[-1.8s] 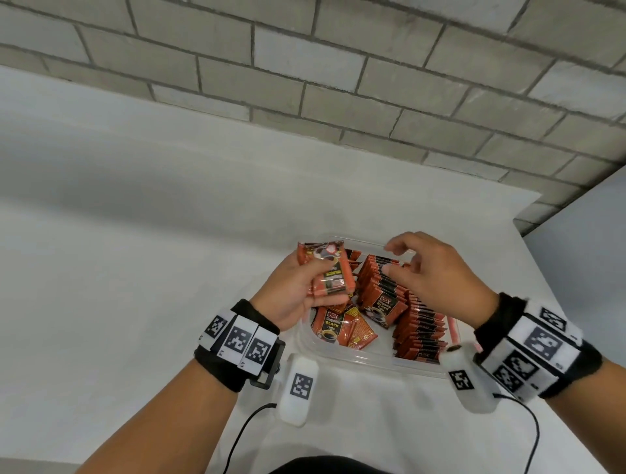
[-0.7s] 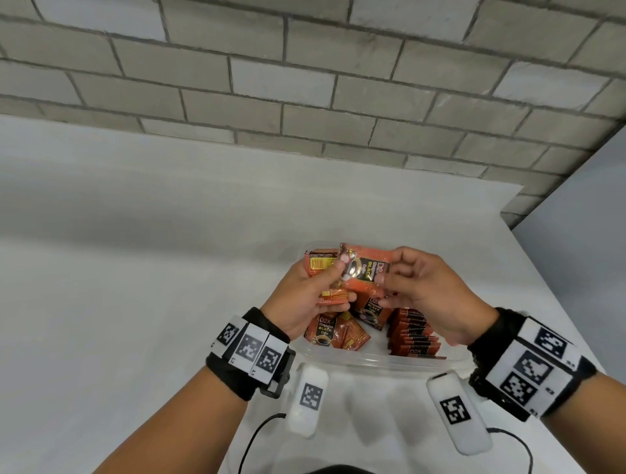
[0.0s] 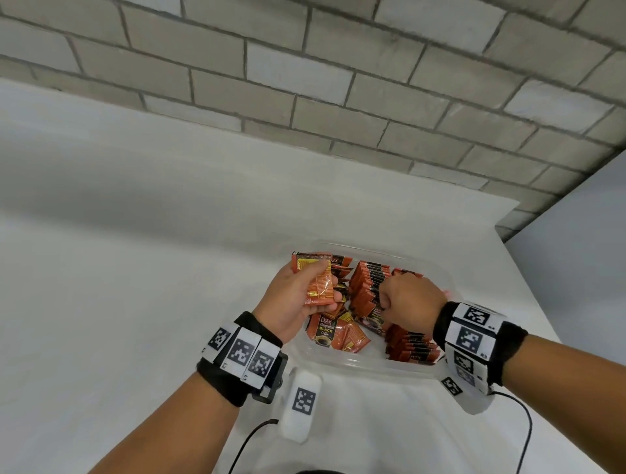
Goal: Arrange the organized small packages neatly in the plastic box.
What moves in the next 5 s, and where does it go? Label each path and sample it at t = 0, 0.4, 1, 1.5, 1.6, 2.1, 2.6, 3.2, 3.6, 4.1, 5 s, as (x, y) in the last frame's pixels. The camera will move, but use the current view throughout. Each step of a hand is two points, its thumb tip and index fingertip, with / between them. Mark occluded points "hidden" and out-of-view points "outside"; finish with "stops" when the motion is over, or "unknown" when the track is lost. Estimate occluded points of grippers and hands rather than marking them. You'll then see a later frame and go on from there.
orange coffee sachet: (320, 284) (319, 284) (317, 281) (318, 281) (325, 283) (382, 259) (379, 272) (377, 321) (370, 318) (370, 316) (379, 321)
orange coffee sachet: (304, 261) (303, 260) (300, 258) (306, 258) (308, 259) (340, 271) (342, 263) (313, 258) (310, 261) (310, 261) (329, 270)
left hand: (328, 259)/(331, 264) (328, 261)/(332, 266) (326, 260)/(330, 263) (316, 264)/(330, 264) (322, 267)/(332, 261) (362, 247)/(372, 255) (370, 271)/(371, 258) (331, 251)/(333, 250) (327, 253)/(332, 250) (327, 255)/(332, 250) (333, 268)/(341, 252)
right hand: (389, 308)/(389, 308) (387, 315)/(390, 312) (387, 306)/(389, 305) (374, 293)/(386, 289) (376, 282)/(381, 277) (395, 257)/(402, 256) (393, 269)/(391, 248) (386, 317)/(389, 308) (381, 315)/(389, 313) (388, 301)/(393, 306) (378, 276)/(384, 272)

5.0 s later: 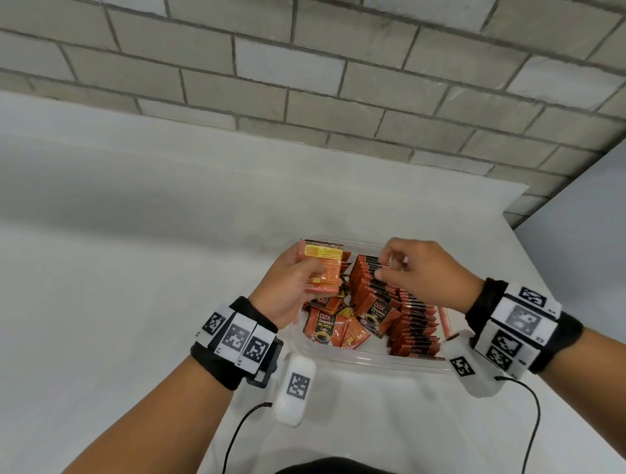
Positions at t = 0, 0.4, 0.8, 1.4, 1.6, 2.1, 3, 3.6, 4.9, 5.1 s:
orange coffee sachet: (323, 267) (383, 253) (384, 273) (374, 316) (369, 315) (370, 312) (373, 313) hidden hidden hidden
left hand: (326, 264)/(334, 248) (351, 237)/(361, 253) (384, 265)/(390, 252) (287, 254)/(288, 252) (292, 274)/(288, 263) (299, 285)/(292, 265) stops
right hand: (374, 271)/(380, 266) (383, 266)/(397, 261) (389, 263)/(384, 236) (381, 305)/(387, 304) (381, 308)/(392, 309) (393, 301)/(395, 306) (381, 317)/(391, 301) (342, 341)/(361, 346) (319, 330)/(324, 327) (318, 327)/(314, 319)

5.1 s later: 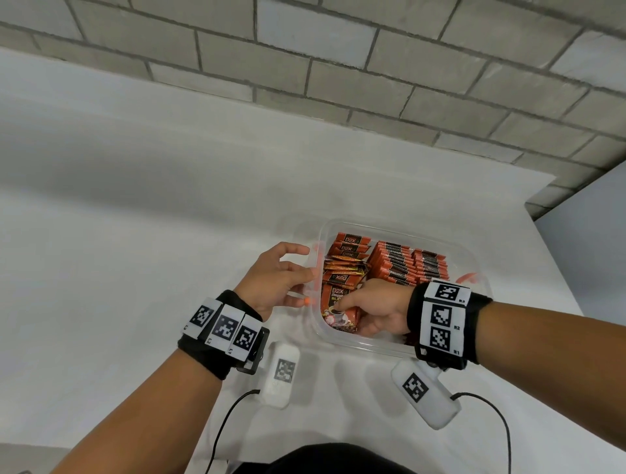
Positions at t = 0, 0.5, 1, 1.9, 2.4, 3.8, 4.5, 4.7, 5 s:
stack of orange coffee sachets: (339, 312) (368, 311) (406, 268) (283, 270) (284, 272) (287, 270) (273, 260) (294, 259) (366, 258)
small bunch of orange coffee sachets: hidden (344, 312) (344, 312) (344, 312) (344, 308) (344, 309) (382, 307) (421, 272) (414, 259)
left hand: (318, 269)/(311, 251) (319, 268)/(312, 251) (327, 227)/(326, 232) (293, 254)/(313, 242) (292, 258)/(314, 244) (293, 254)/(316, 246) (285, 245)/(303, 231) (308, 247)/(321, 222) (415, 259)/(400, 232)
right hand: (336, 314)/(330, 305) (362, 311)/(357, 312) (406, 266)/(397, 260) (363, 326)/(372, 329) (355, 321)/(360, 323) (336, 316)/(345, 313) (391, 312)/(388, 315) (424, 281)/(417, 274) (416, 269)/(398, 253)

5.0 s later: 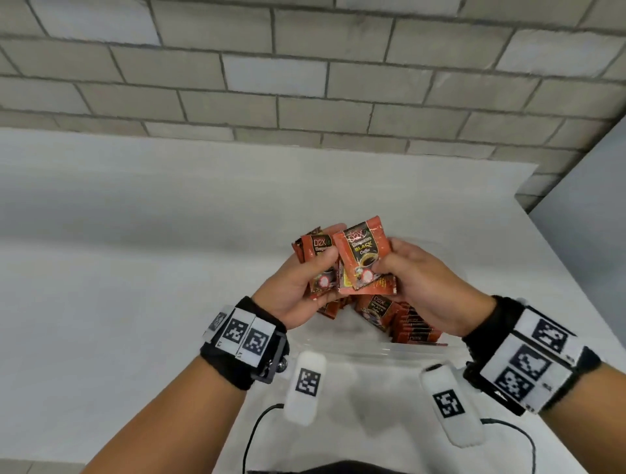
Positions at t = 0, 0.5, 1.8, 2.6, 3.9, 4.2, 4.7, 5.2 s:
stack of orange coffee sachets: (319, 260) (359, 265) (347, 261) (340, 268) (359, 261) (366, 251) (365, 250) (362, 256)
small bunch of orange coffee sachets: (365, 256) (373, 257) (394, 254) (392, 262) hidden hidden hidden hidden
left hand: (346, 252)/(351, 233) (374, 261)/(393, 257) (356, 263)/(366, 255) (343, 262)/(356, 252) (377, 235)/(386, 238) (379, 240)/(392, 238) (385, 250)/(388, 239) (375, 252)/(384, 215)
right hand: (368, 265)/(352, 252) (374, 251)/(382, 223) (394, 245)/(386, 240) (392, 254)/(379, 252) (345, 299)/(346, 190) (355, 279)/(357, 191) (344, 283)/(353, 206) (340, 290)/(345, 219)

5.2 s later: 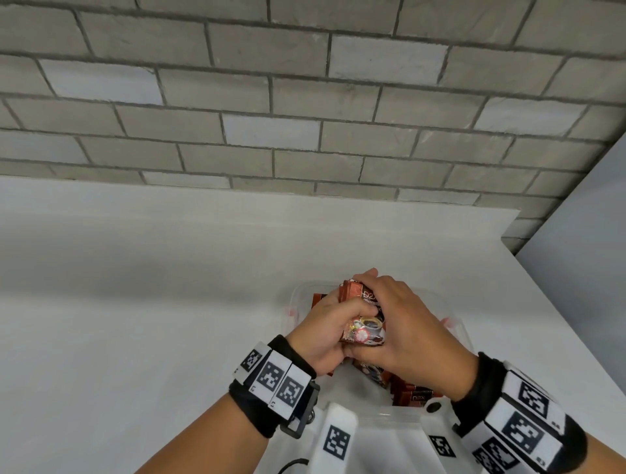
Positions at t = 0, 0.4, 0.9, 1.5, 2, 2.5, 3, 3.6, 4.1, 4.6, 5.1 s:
stack of orange coffee sachets: (362, 315) (354, 312) (318, 297) (287, 312) (289, 313) (292, 313) (291, 313) (320, 314) (321, 314) (302, 311) (301, 311)
orange coffee sachet: hidden (369, 317) (382, 326) (371, 366) (372, 364) (371, 362) (369, 362) (372, 366) (372, 366) hidden hidden
orange coffee sachet: hidden hidden hidden hidden hidden hidden hidden (349, 308) (355, 323) (368, 365) (367, 370)
left hand: (374, 311)/(381, 270) (371, 312)/(378, 272) (330, 291)/(339, 265) (292, 299)/(306, 282) (293, 299)/(309, 284) (297, 299)/(311, 288) (296, 299)/(309, 289) (336, 289)/(352, 290) (347, 315)/(349, 290) (320, 295)/(320, 285) (318, 297)/(318, 283)
right hand: (341, 352)/(343, 276) (374, 296)/(378, 281) (385, 315)/(382, 308) (381, 362)/(397, 358) (384, 356)/(392, 352) (388, 348)/(398, 357) (375, 364)/(400, 357) (357, 303)/(354, 283) (360, 313)/(355, 282) (376, 363)/(375, 352) (383, 360)/(383, 363)

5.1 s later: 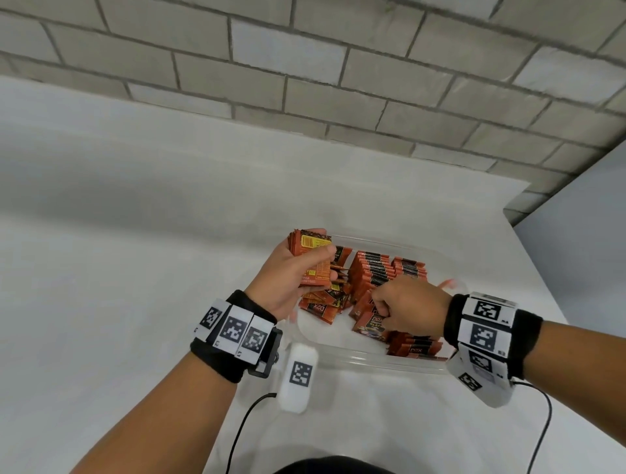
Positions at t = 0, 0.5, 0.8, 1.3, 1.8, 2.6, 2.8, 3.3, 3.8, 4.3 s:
stack of orange coffee sachets: (312, 258) (312, 259) (311, 260) (341, 269) (329, 257) (309, 259) (307, 259) (306, 260) (307, 261) (352, 270)
orange coffee sachet: hidden hidden hidden (376, 277) (374, 261) (374, 327) (371, 324) (370, 326) (372, 327) (381, 330)
left hand: (334, 245)/(331, 231) (333, 248)/(332, 235) (320, 249)/(329, 236) (378, 274)/(382, 256) (358, 261)/(362, 231) (325, 241)/(333, 243) (323, 243)/(331, 245) (321, 245)/(329, 240) (312, 251)/(327, 239) (368, 274)/(373, 251)
right hand: (385, 314)/(387, 316) (382, 317)/(387, 314) (378, 291)/(388, 287) (377, 268)/(370, 233) (376, 277)/(375, 262) (385, 326)/(386, 319) (385, 325)/(390, 321) (388, 317)/(392, 319) (377, 314)/(389, 307) (378, 253)/(375, 226)

